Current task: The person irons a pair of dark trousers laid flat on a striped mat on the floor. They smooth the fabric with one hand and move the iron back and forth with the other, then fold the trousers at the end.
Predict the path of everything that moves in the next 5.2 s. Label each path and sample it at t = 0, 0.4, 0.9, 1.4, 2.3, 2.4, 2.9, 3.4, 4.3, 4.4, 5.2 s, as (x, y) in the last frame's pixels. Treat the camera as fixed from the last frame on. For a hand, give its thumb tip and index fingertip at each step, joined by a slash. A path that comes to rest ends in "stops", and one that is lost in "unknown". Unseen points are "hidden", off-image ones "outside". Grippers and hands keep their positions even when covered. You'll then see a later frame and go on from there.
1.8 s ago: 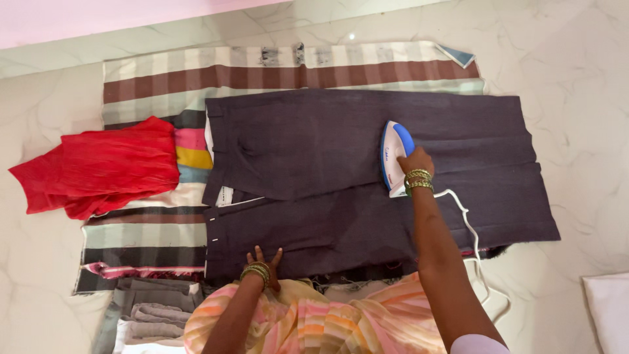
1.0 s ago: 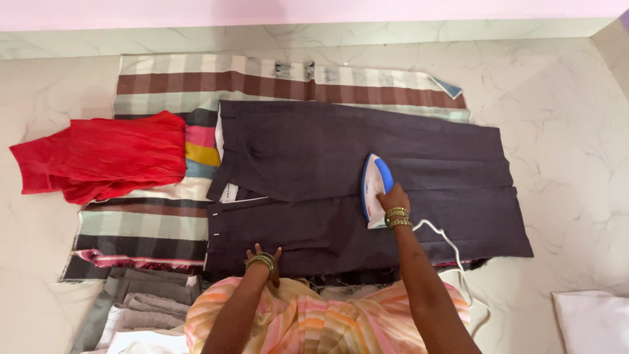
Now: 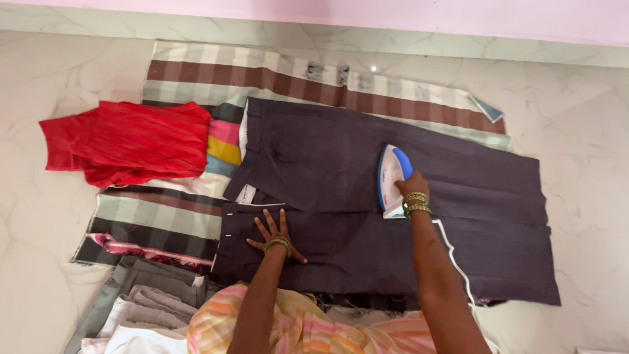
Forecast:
blue and white iron: (395, 181) (394, 158) (386, 150) (361, 174) (357, 142) (357, 139) (352, 145) (324, 170) (313, 125) (313, 124) (291, 158)
right hand: (395, 182)/(410, 177) (394, 158)/(409, 155) (387, 148)/(402, 145) (363, 175)/(377, 171) (358, 141)/(371, 138) (358, 137)/(371, 133) (353, 144)/(366, 140) (326, 173)/(340, 168) (315, 123)/(327, 120) (314, 123)/(326, 118) (295, 160)/(307, 153)

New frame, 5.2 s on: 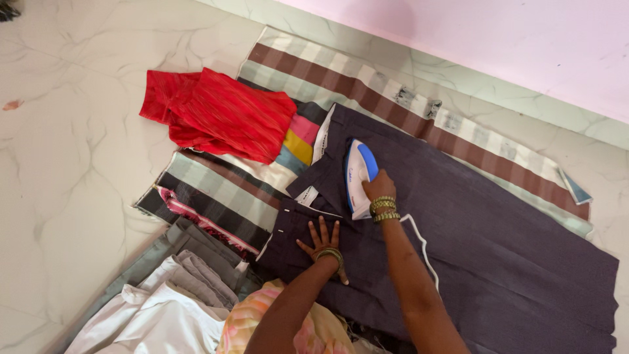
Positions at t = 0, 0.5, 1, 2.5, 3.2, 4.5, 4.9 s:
blue and white iron: (361, 178) (362, 159) (369, 212) outside outside outside outside
left hand: (347, 284)/(336, 220) (347, 282)/(335, 219) (351, 287)/(340, 224) (347, 279)/(347, 257) (340, 290)/(351, 254) (345, 276)/(355, 255) (338, 267)/(346, 243)
right hand: (364, 182)/(377, 178) (367, 161)/(377, 156) (377, 216)/(388, 209) outside outside outside outside

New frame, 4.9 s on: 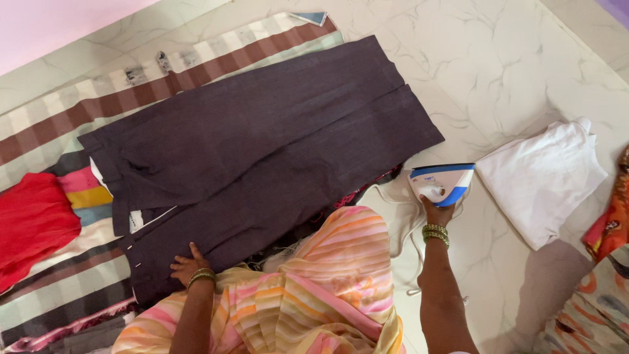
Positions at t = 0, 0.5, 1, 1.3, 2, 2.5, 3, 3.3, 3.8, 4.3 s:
dark trousers: (259, 164) (259, 164) (264, 153) (253, 135) (243, 113) (227, 136) (234, 194) (257, 184) (239, 179) (243, 184)
left hand: (199, 258)/(187, 238) (187, 257)/(188, 245) (159, 261)/(163, 260) (114, 212)/(126, 206) (111, 173)/(92, 188) (59, 198)/(53, 200) (66, 266)/(46, 262) (99, 220)/(75, 205) (78, 224)/(42, 230) (97, 265)/(86, 285)
right hand: (419, 191)/(443, 182) (401, 202)/(403, 205) (384, 152)/(385, 150) (387, 96)/(388, 110) (316, 106)/(333, 108) (329, 114)/(342, 108) (346, 113)/(350, 116) (333, 86)/(328, 82) (318, 75)/(322, 59) (266, 192)/(269, 173)

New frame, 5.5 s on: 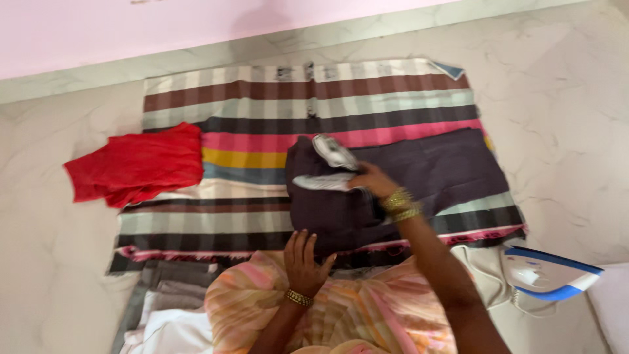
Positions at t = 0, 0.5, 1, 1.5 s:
dark trousers: (388, 187) (428, 180) (435, 176) (433, 175)
left hand: (335, 252)/(313, 234) (374, 222)/(360, 212) (382, 184)/(379, 186) (379, 185)/(374, 185)
right hand: (353, 185)/(352, 168) (521, 148)/(536, 146) (398, 236)/(419, 225) (413, 236)/(405, 235)

